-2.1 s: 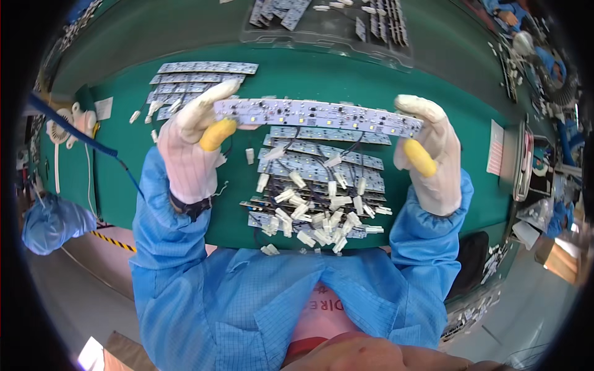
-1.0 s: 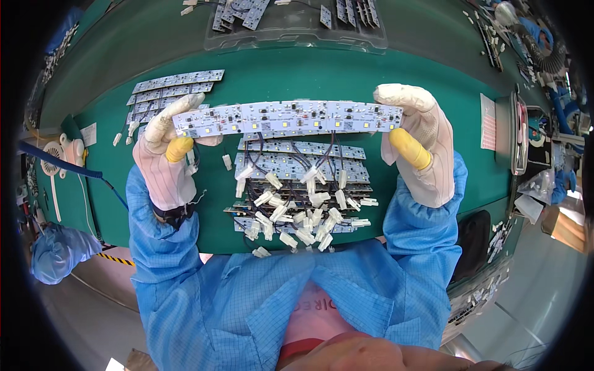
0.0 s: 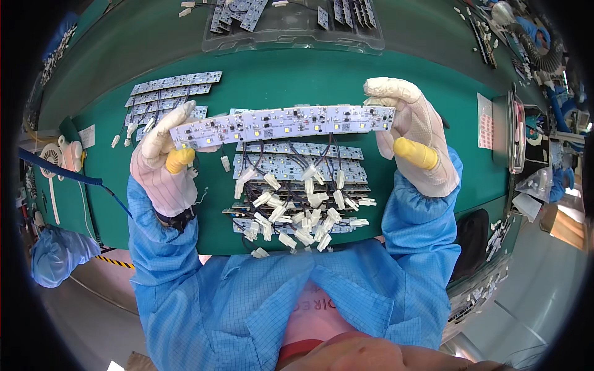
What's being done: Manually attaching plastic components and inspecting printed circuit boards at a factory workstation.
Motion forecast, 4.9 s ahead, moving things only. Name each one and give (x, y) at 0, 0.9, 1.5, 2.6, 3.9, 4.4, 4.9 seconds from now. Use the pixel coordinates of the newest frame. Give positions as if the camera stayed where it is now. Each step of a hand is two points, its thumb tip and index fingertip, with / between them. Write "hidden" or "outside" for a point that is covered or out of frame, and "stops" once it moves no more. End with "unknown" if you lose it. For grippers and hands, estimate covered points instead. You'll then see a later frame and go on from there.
stack of wired LED circuit boards: (169, 95) (169, 95) (169, 95) (169, 95) (167, 96) (118, 41) (91, 67)
left hand: (195, 150)/(185, 106) (198, 144)/(195, 105) (205, 144)/(199, 103) (203, 135)/(217, 109) (151, 110)/(146, 69) (105, 40)/(99, 41) (238, 120)/(240, 102)
right hand: (408, 143)/(375, 88) (401, 123)/(380, 87) (394, 126)/(377, 89) (397, 105)/(373, 111) (375, 121)/(358, 84) (375, 115)/(358, 88) (382, 126)/(361, 103)

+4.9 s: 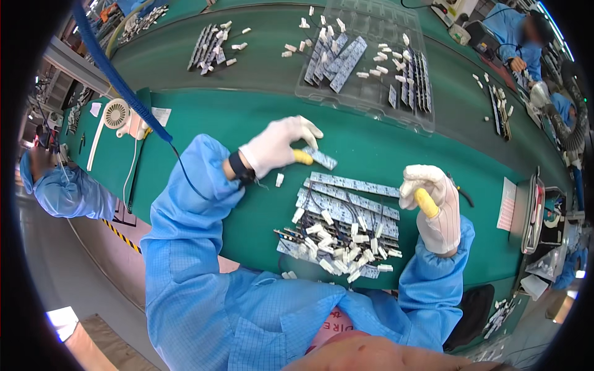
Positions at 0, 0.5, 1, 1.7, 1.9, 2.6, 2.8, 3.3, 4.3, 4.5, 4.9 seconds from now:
small white LED circuit board: (320, 158) (371, 198) (364, 199) (362, 200) (359, 199) (357, 208) (356, 210) (355, 200) (283, 99) (207, 32) (207, 32)
bundle of long wired LED circuit boards: (499, 109) (499, 109) (499, 109) (499, 109) (499, 109) (499, 109) (499, 109) (499, 109) (499, 109) (499, 109) (468, 82)
left hand: (308, 161)/(315, 147) (348, 218)/(355, 177) (344, 211)/(348, 183) (339, 214)/(345, 180) (337, 211)/(342, 177) (338, 213)/(342, 182) (338, 214)/(343, 191) (339, 217)/(343, 184) (268, 106)/(276, 95) (211, 86)/(209, 75) (218, 91)/(223, 76)
right hand: (422, 190)/(410, 173) (373, 205)/(374, 187) (391, 213)/(382, 185) (384, 223)/(382, 185) (385, 222)/(381, 184) (381, 227)/(382, 189) (381, 226)/(381, 190) (383, 223)/(381, 184) (397, 192)/(394, 157) (442, 133)/(440, 121) (462, 101)/(480, 89)

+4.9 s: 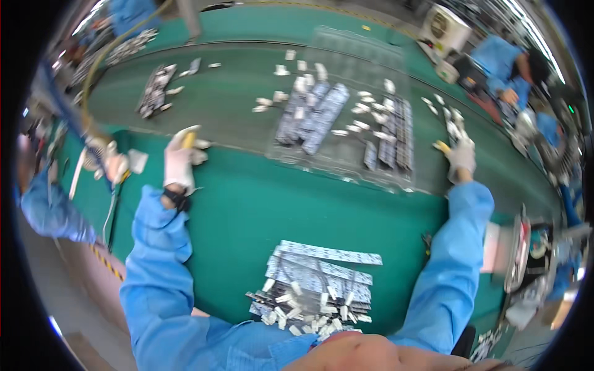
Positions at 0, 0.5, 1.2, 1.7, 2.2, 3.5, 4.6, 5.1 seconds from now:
bundle of long wired LED circuit boards: (454, 128) (435, 150) (319, 260) (322, 254) (326, 251) (334, 242) (339, 236) (340, 233)
left hand: (195, 141)/(200, 124) (209, 147)/(213, 128) (319, 272)/(324, 239) (314, 260)/(318, 233) (315, 265)/(315, 240) stops
right hand: (447, 145)/(466, 130) (446, 165)/(442, 150) (388, 219)/(385, 203) (386, 221)/(382, 209) stops

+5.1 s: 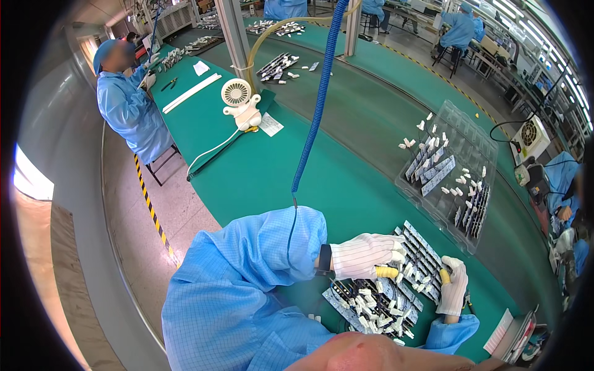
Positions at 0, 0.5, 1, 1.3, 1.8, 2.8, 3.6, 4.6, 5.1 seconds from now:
long white LED circuit board with wires: hidden (441, 235) (416, 258) (424, 238) (428, 248) (426, 261) (421, 259) (416, 263) (415, 262)
left hand: (392, 277)/(403, 259) (387, 212)/(396, 195) (397, 233)/(403, 234) (379, 222)/(400, 221) (384, 226)/(403, 228) (400, 233)/(414, 222) (399, 240)/(413, 236) (397, 242)/(405, 236) (397, 239)/(406, 238)
right hand: (444, 272)/(446, 261) (464, 269)/(461, 262) (438, 285)/(445, 276) (460, 267)/(462, 252) (425, 275)/(437, 262) (458, 281)/(458, 266) (453, 287)/(457, 268) (447, 289)/(448, 274) (444, 293)/(445, 275)

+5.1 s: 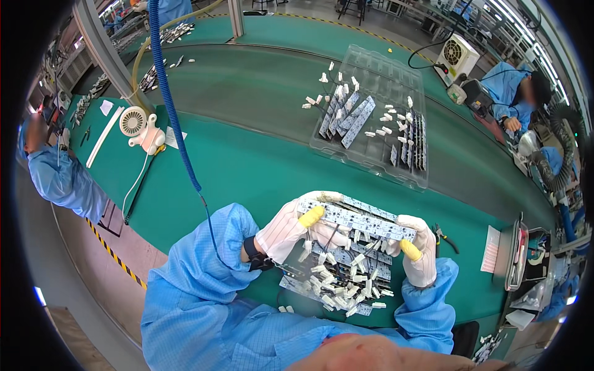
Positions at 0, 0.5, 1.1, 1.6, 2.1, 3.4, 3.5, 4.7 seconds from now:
long white LED circuit board with wires: (357, 221) (356, 219) (357, 221) (356, 221) (351, 221) (314, 161) (322, 164) (325, 163)
clear plastic tray holding circuit boards: hidden hidden hidden (488, 366) (488, 366) outside outside outside
left hand: (322, 206)/(338, 199) (320, 203)/(336, 200) (319, 206)/(333, 199) (319, 206)/(332, 199) (315, 204)/(326, 198) (288, 155)/(303, 158) (293, 153)/(309, 163) (296, 153)/(310, 159)

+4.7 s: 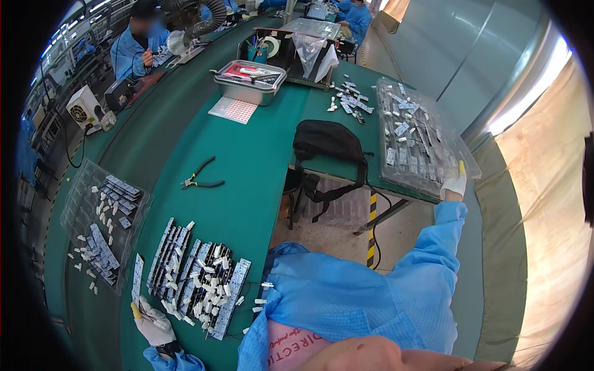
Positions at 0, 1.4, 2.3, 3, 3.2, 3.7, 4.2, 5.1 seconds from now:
long white LED circuit board with wires: (137, 283) (136, 287) (145, 282) (150, 284) (151, 285) (150, 287) (148, 289) (148, 295)
clear plastic tray holding circuit boards: (422, 132) (421, 89) (308, 44) (198, 46) (184, 51) (170, 62) (164, 66) (163, 61)
left hand: (132, 307)/(135, 296) (130, 309)/(135, 300) (135, 310)/(144, 300) (136, 311)/(137, 295) (137, 312)/(139, 297) (135, 312)/(139, 299) (137, 317)/(136, 301) (137, 320)/(138, 306)
right hand: (463, 167)/(461, 158) (476, 142)/(471, 133) (394, 63)/(375, 55) (271, 38)/(255, 37) (249, 43)/(232, 42) (233, 50)/(216, 46) (230, 56)/(212, 50) (202, 47)/(190, 48)

